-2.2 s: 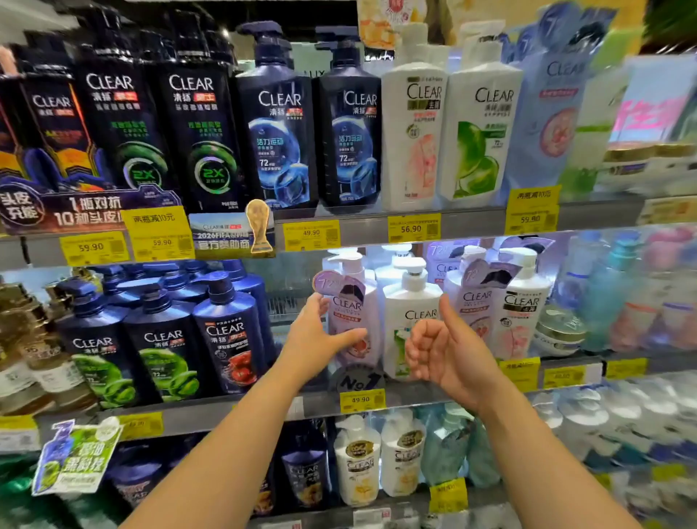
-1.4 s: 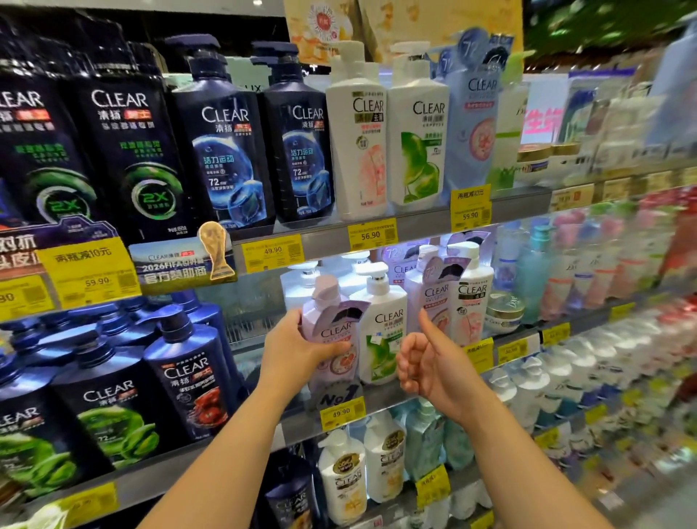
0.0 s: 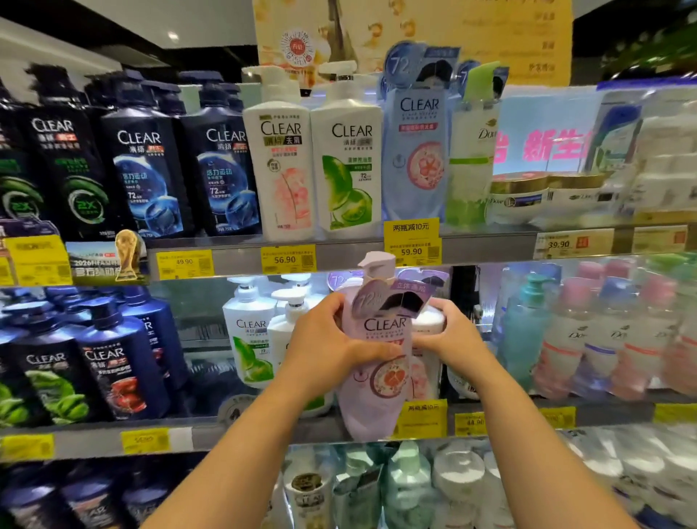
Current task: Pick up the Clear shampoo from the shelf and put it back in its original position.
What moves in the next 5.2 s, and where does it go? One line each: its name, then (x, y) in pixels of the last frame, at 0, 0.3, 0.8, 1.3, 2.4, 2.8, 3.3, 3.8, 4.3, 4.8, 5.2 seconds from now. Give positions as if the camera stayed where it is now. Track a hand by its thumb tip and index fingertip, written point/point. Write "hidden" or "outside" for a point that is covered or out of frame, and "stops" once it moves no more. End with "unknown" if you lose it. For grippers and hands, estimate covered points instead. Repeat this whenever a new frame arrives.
lavender Clear shampoo bottle: (376, 351) (389, 351) (407, 347) (433, 336) (420, 341) stops
white Clear bottle with pink flower label: (427, 349) (429, 347) (478, 328) (534, 337) (496, 332) (483, 325) (439, 280) (378, 208) (393, 196) (409, 174) (414, 149)
white Clear bottle with green label: (346, 158) (346, 158) (346, 158) (346, 158) (346, 158) (346, 158) (346, 158) (346, 158) (341, 164) (342, 155) (283, 114)
left hand: (402, 352)/(369, 313) (416, 351)/(382, 312) (439, 348)/(404, 313) (460, 347)/(429, 308) (420, 331)/(405, 295) (420, 323)/(411, 306) (353, 225)/(335, 200) (288, 117)/(249, 83) (364, 129)/(342, 122) (368, 147)/(341, 112) (309, 92)/(283, 61)
right hand: (402, 339)/(423, 302) (406, 352)/(421, 318) (484, 323)/(490, 288) (556, 335)/(547, 289) (507, 320)/(503, 287) (493, 310)/(491, 276) (444, 241)/(435, 214) (371, 151)/(371, 144) (381, 135)/(386, 130) (397, 109)/(402, 111) (396, 88)/(402, 84)

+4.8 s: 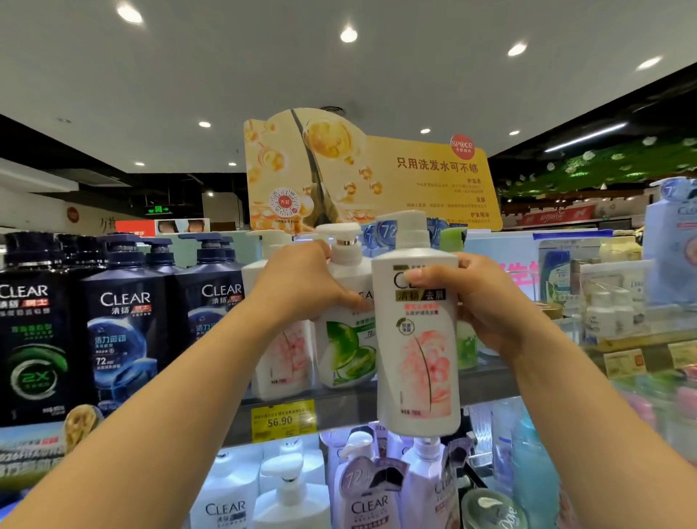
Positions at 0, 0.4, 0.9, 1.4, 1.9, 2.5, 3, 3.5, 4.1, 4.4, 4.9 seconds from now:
white Clear bottle with pink flower label: (416, 329) (418, 323) (349, 372) (284, 407) (250, 426) (245, 431) (313, 313) (342, 285) (334, 309) stops
white Clear bottle with green label: (346, 311) (311, 293) (200, 483) outside outside outside outside stops
left hand: (373, 304)/(341, 269) (337, 278)/(303, 243) (219, 501)/(209, 404) outside/(160, 496) outside/(207, 507) outside/(203, 484) (280, 360)/(264, 346) (355, 319)/(313, 280) (342, 301)/(296, 260) (345, 301)/(305, 248) (351, 305)/(312, 261)
right hand: (409, 282)/(405, 276) (412, 271)/(409, 260) (349, 316)/(345, 294) (299, 352)/(298, 322) (272, 379)/(278, 335) (267, 383)/(271, 342) (324, 265)/(324, 238) (338, 269)/(342, 229) (322, 283)/(340, 248) (332, 278)/(352, 258) (353, 295)/(363, 254)

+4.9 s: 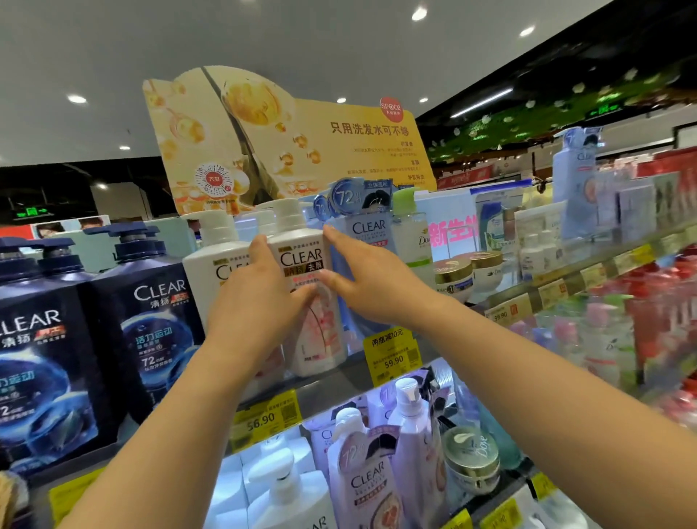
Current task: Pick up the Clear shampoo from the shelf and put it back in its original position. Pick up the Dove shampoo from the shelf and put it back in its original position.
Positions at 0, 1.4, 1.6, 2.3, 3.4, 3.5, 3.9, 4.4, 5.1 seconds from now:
green Dove pump bottle: (412, 242) (479, 224) (534, 248) outside outside (684, 327) (632, 329) (610, 349) (622, 341)
pink Dove pump bottle: hidden hidden hidden (680, 321) (612, 346) (615, 343) (632, 342) (626, 342) (624, 344)
left hand: (317, 281)/(265, 241) (493, 312)/(448, 286) (563, 317)/(499, 282) outside (631, 338)/(579, 326) (636, 335)/(585, 322) (650, 330)/(591, 312) (647, 330)/(582, 315) (636, 344)/(578, 326)
right hand: (320, 270)/(322, 225) (462, 237)/(472, 208) (521, 272)/(520, 237) outside/(695, 343) (686, 317)/(658, 300) (675, 316)/(647, 298) (622, 324)/(609, 299) (600, 340)/(587, 315) (621, 335)/(592, 315)

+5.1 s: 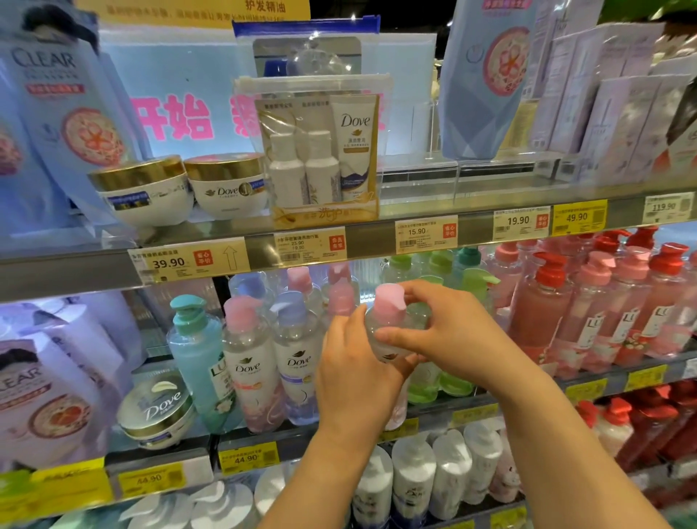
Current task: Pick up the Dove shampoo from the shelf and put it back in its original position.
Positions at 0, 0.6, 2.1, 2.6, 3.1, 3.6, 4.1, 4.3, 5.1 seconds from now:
pink Dove pump bottle: (390, 351) (388, 337) (370, 348) stops
pink Dove pump bottle: (253, 365) hidden hidden (253, 361) (293, 365) (295, 363) (304, 354) stops
blue Dove pump bottle: (298, 359) (298, 359) (253, 388) (207, 404) (235, 381) (250, 372) (248, 366) stops
teal Lux pump bottle: (202, 363) (202, 363) (202, 363) (202, 363) (202, 363) (202, 363) (202, 363) (202, 363) (158, 372)
left hand: (421, 355)/(364, 303) (328, 320)/(275, 299) (257, 325)/(213, 284) (216, 349)/(186, 302) (248, 329)/(223, 285) (262, 317)/(242, 285) (206, 309)/(196, 292) (171, 324)/(156, 301) (183, 391)/(174, 310)
right hand: (373, 339)/(381, 293) (371, 326)/(390, 290) (332, 317)/(338, 294) (222, 359)/(250, 319) (270, 351)/(292, 346) (271, 340)/(313, 290) (280, 325)/(310, 281) (287, 302)/(301, 284) (237, 329)/(250, 318)

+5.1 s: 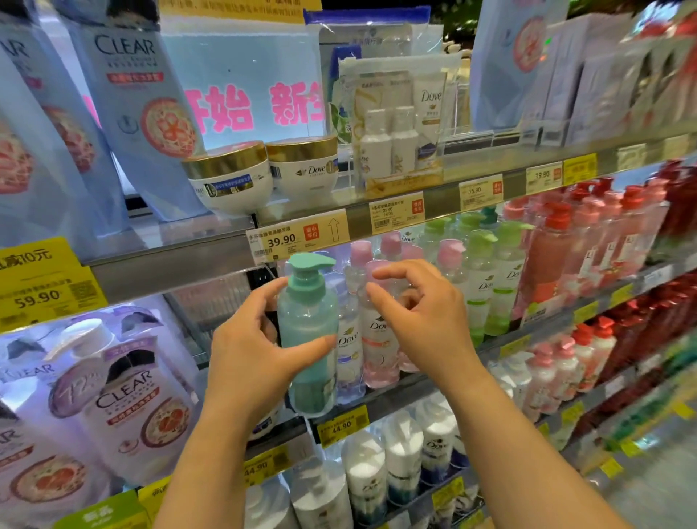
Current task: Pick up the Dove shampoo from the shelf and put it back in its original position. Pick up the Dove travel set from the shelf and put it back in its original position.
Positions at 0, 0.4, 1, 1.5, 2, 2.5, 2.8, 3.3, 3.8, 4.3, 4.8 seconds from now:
teal Lux pump bottle: (309, 336) (492, 328) (625, 249) (585, 226) (541, 259) (534, 248) stops
light blue Clear shampoo bottle: (514, 49) (514, 49) (514, 49) (514, 49) (514, 49) (514, 49) (514, 49) (536, 31) outside outside (77, 81)
left hand: (343, 346)/(305, 280) (521, 340)/(473, 268) (606, 273)/(535, 212) (556, 268)/(521, 215) (529, 251)/(518, 217) (575, 190)/(550, 173) (553, 44)/(505, 15) (542, 15)/(526, 18) outside outside (37, 59)/(10, 39)
right hand: (371, 286)/(372, 278) (487, 300)/(475, 254) (615, 234)/(598, 201) (572, 219)/(564, 195) (523, 254)/(534, 228) (630, 132)/(615, 146) (558, 35)/(559, 17) (540, 31)/(544, 0) outside outside (97, 92)/(108, 48)

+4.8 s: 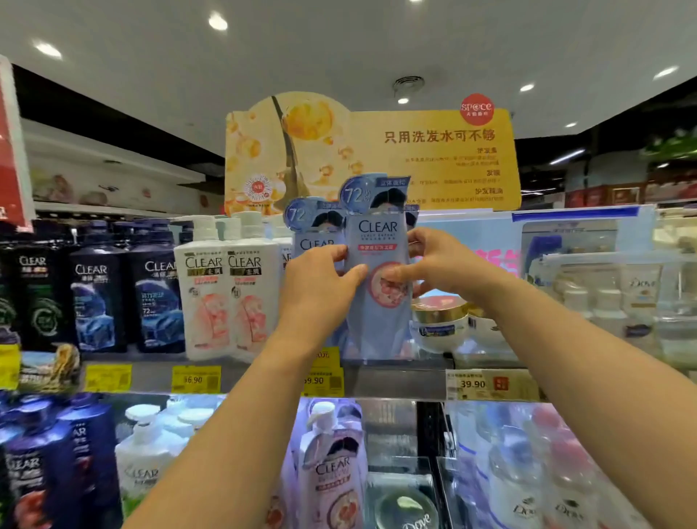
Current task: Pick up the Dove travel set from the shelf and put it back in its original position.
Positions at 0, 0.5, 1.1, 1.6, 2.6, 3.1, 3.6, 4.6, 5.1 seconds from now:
Dove jar with gold lid: (405, 510) (405, 510) (405, 510) (405, 510) (405, 510) (405, 524) (438, 476) (465, 267) hidden
left hand: (367, 263)/(356, 251) (337, 250)/(316, 230) (324, 244)/(300, 242) (346, 225)/(281, 187) (340, 268)/(280, 225) (407, 521)/(388, 486) (444, 458)/(438, 435) (461, 260)/(457, 268) (506, 263)/(493, 244)
right hand: (383, 274)/(391, 249) (386, 282)/(398, 264) (389, 284)/(395, 265) (387, 282)/(393, 265) (389, 392)/(401, 389) outside/(398, 496) (425, 502)/(413, 455) (464, 273)/(467, 249) (502, 269)/(496, 242)

